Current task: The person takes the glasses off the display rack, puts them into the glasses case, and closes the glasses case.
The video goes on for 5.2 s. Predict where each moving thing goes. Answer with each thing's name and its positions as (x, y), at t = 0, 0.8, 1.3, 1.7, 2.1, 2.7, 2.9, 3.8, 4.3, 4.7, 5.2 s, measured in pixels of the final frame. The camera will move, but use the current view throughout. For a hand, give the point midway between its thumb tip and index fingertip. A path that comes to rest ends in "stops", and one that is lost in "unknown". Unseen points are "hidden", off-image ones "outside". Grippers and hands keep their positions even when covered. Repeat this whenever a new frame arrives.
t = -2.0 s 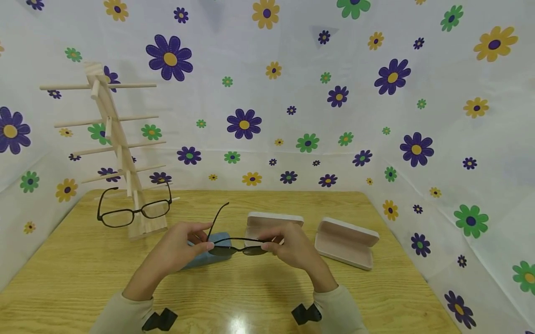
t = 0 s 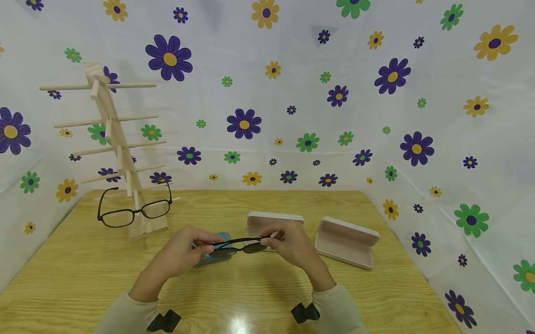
black sunglasses: (239, 248) (245, 243) (256, 237) (265, 237) (270, 236) stops
left hand: (221, 241) (227, 235) (238, 227) (246, 224) (250, 224) (254, 224) (253, 226) stops
right hand: (262, 237) (268, 229) (279, 225) (286, 225) (292, 227) (296, 227) (295, 228) (294, 232) stops

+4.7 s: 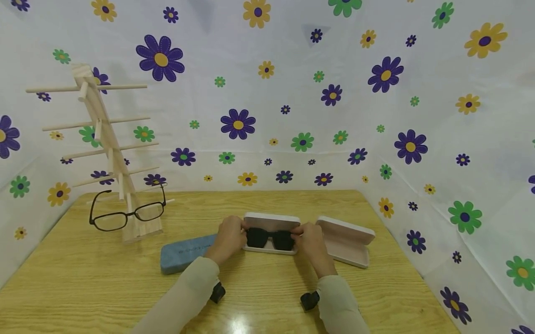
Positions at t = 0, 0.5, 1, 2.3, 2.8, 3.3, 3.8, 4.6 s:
left hand: (249, 228) (248, 230) (245, 223) (252, 213) stops
right hand: (292, 232) (291, 233) (293, 231) (295, 214) (295, 216) (294, 216) (295, 217) (294, 221)

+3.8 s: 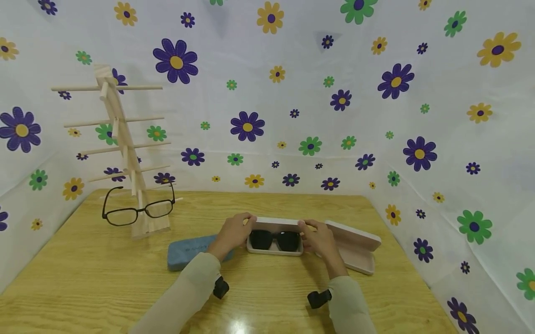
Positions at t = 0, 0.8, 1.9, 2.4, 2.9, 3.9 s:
left hand: (259, 216) (258, 218) (258, 226) (258, 228) (258, 230) (255, 235)
right hand: (301, 219) (300, 224) (299, 231) (300, 234) (300, 236) (301, 239)

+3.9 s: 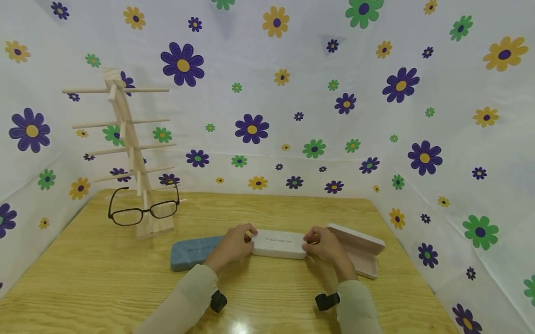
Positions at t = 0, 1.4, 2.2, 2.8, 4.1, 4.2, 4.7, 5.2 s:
black-framed clear glasses: (145, 212) (145, 212) (146, 212) (150, 210) (218, 227) (225, 227) (244, 234) (248, 238)
left hand: (258, 237) (148, 198) (121, 205) (125, 206) (196, 218) (202, 217) (221, 217) (226, 220)
right hand: (305, 241) (238, 208) (185, 204) (186, 201) (249, 210) (255, 209) (273, 217) (275, 221)

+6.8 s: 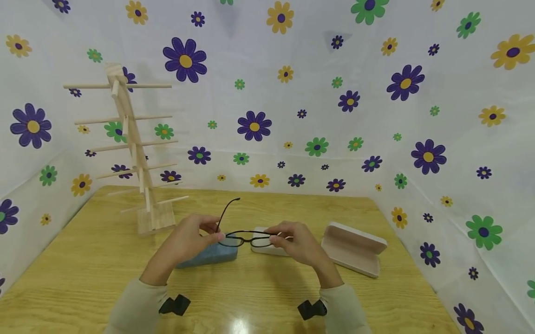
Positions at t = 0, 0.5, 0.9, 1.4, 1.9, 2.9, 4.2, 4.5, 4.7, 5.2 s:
black-framed clear glasses: (247, 241) (247, 241) (247, 240) (247, 240) (250, 241) (318, 240) (351, 254) stops
left hand: (227, 225) (227, 225) (229, 226) (231, 230) (232, 232) (293, 226) (329, 238) (326, 226) (331, 223) (332, 230)
right hand: (270, 234) (270, 234) (270, 233) (271, 232) (273, 229) (340, 236) (373, 254) unknown

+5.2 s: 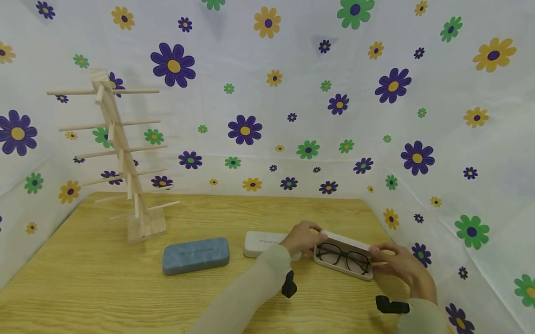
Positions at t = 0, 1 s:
left hand: (325, 232) (320, 246)
right hand: (367, 247) (366, 259)

